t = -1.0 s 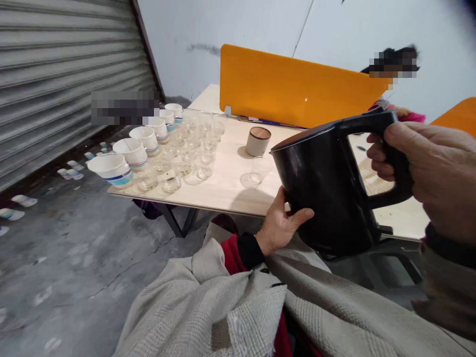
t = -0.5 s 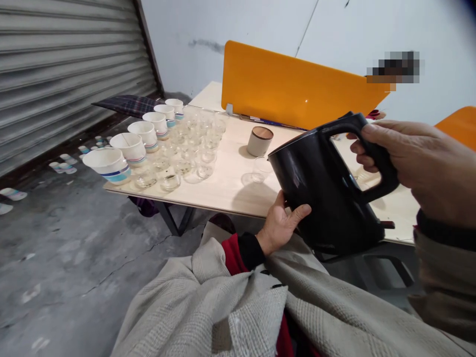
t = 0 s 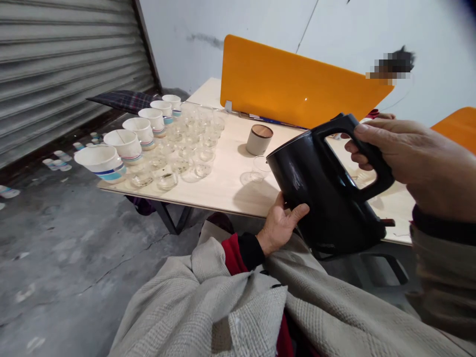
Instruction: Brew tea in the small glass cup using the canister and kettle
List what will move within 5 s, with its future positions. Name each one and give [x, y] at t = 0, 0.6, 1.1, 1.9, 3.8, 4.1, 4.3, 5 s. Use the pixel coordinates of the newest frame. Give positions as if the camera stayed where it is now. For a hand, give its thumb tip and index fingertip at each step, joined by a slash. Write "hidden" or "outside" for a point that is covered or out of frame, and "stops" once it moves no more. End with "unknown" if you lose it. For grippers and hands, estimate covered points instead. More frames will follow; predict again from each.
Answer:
black electric kettle: [326, 188] [323, 189] [323, 188] [329, 187] hidden hidden [307, 123] [307, 123]
left hand: [311, 203]/[299, 190] [309, 204]/[300, 192] [307, 203]/[298, 191] [318, 204]/[302, 187] [246, 174]/[246, 169] [245, 174]/[244, 170] [244, 175]/[243, 169] [248, 182]/[244, 173]
right hand: [347, 127]/[359, 144] [342, 133]/[350, 148] [336, 128]/[348, 145] [371, 133]/[372, 144] unknown

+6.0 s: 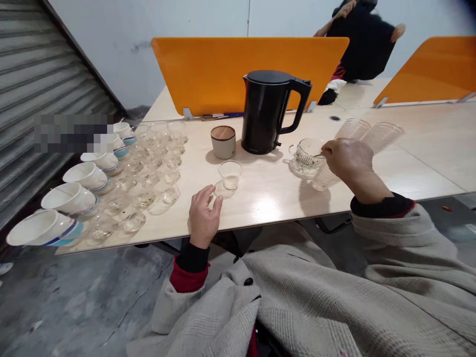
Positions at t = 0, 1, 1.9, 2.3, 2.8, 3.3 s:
long gold spoon: [315, 156] hidden [241, 170] stops
left hand: [220, 196]/[217, 188] [220, 196]/[219, 189] [232, 195]/[221, 175] stops

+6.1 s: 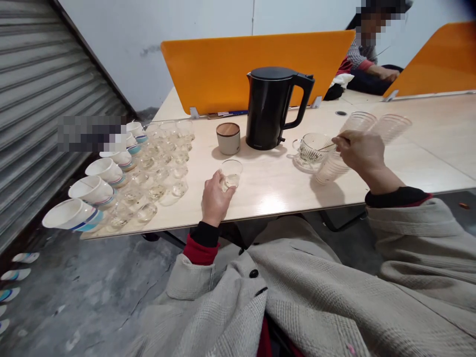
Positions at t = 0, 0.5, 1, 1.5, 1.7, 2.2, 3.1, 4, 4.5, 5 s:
left hand: [232, 188]/[224, 171] [232, 187]/[227, 176] [223, 189]/[224, 171] stops
right hand: [334, 142]/[335, 145] [332, 149]/[339, 139] [255, 174]/[252, 164] [251, 174]/[251, 163] [250, 178]/[252, 164] [247, 180]/[251, 168] [248, 179]/[252, 170] [247, 181]/[250, 166] [244, 183]/[251, 167] [252, 182]/[255, 168]

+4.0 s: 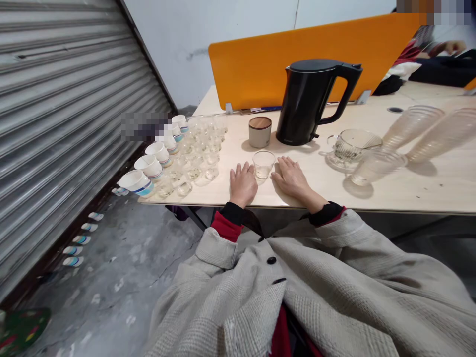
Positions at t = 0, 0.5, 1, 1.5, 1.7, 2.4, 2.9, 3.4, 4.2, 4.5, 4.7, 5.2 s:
small clear cup: [263, 165] [263, 165] [263, 165] [263, 165] [260, 164] [264, 162] [265, 162] [263, 166] [262, 167] [266, 164] [266, 162] [248, 169]
left hand: [253, 177]/[255, 166] [253, 176]/[254, 166] [250, 175]/[248, 165] [248, 174]/[247, 166] [248, 175]/[248, 166] [250, 175]/[248, 167] [249, 186]/[247, 176] [250, 185]/[247, 175] [250, 185]/[247, 176] [250, 186]/[247, 176] [250, 186]/[248, 177] [252, 206]/[254, 196]
right hand: [273, 173]/[278, 159] [271, 174]/[279, 160] [278, 174]/[282, 162] [263, 175]/[270, 152] [255, 172]/[260, 152] [259, 171]/[266, 154] [261, 163]/[263, 161] [257, 174]/[264, 154] [258, 177]/[261, 156] [259, 175]/[266, 154] [260, 174]/[267, 154] [245, 178]/[252, 163]

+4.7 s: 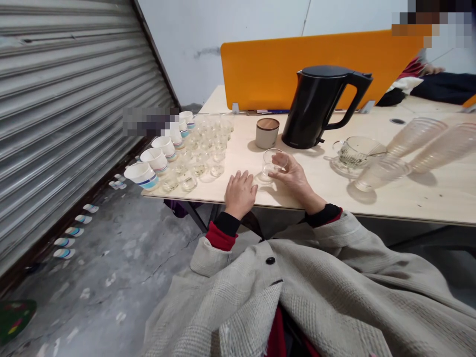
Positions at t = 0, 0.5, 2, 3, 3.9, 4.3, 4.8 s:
small clear cup: [273, 163] [256, 168] [227, 185] [208, 183] stops
small clear cup: hidden hidden hidden hidden [404, 170] [405, 168] [422, 160]
left hand: [255, 186]/[253, 177] [257, 205]/[258, 195] [246, 226]/[250, 217] [251, 220]/[257, 212] [275, 185]/[278, 180] stops
right hand: [266, 173]/[274, 155] [252, 177]/[259, 163] [220, 188]/[223, 178] [264, 185]/[263, 178] [398, 175]/[393, 178] [401, 174]/[399, 171] [430, 159]/[424, 160]

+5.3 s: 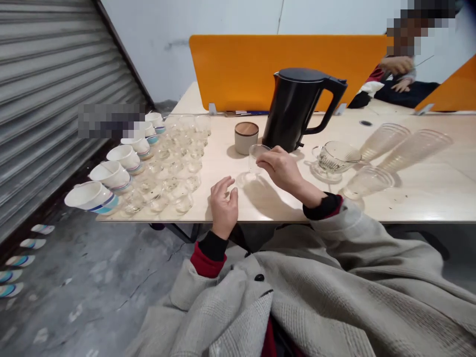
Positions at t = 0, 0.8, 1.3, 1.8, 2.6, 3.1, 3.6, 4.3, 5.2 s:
small clear cup: [258, 160] [247, 160] stops
beige ceramic tea canister: [245, 141] [245, 141] [244, 141] [249, 133] [251, 191] [248, 192] [252, 194] [249, 193] [255, 199]
round wooden lid: [246, 129] [246, 129] [245, 129] [251, 120] [256, 179] [250, 181] [292, 173] [293, 184] [293, 184]
left hand: [234, 188]/[236, 181] [237, 190]/[240, 184] [238, 191]/[241, 184] [238, 191]/[241, 183] [264, 206]/[243, 171] [260, 203]/[242, 174] [261, 205]/[241, 178] [257, 203]/[238, 177] [263, 211]/[243, 178]
right hand: [260, 162]/[258, 169] [257, 151]/[252, 145] [237, 131]/[244, 124] [243, 125]/[250, 112] [247, 191]/[250, 166] [239, 189]/[248, 166] [283, 175]/[290, 161] [357, 160]/[370, 150] unknown

